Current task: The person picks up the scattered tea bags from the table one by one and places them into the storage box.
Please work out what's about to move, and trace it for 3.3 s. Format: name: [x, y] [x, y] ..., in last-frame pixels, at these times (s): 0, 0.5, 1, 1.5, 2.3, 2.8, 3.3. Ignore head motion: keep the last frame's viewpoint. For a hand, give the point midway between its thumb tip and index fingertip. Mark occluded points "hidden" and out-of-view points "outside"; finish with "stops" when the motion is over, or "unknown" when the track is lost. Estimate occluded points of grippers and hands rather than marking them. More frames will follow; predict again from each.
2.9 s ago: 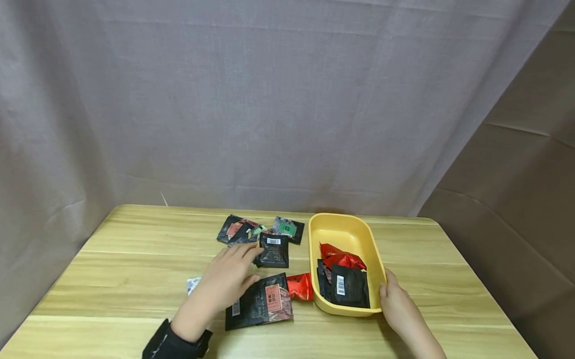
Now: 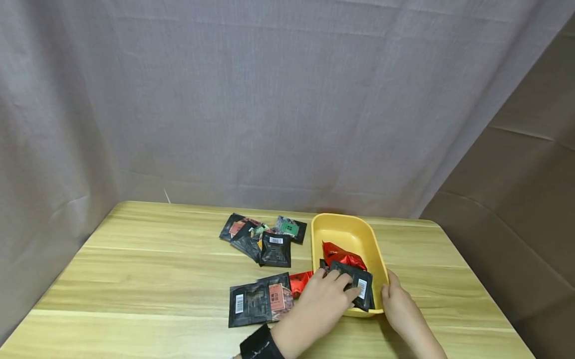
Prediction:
black tea bag with orange-red front: [249, 304] [249, 304] [252, 302] [252, 301] [283, 274] [333, 246] hidden
left hand: [365, 295] [329, 280] [272, 294] [262, 297] [288, 270] [334, 247] unknown

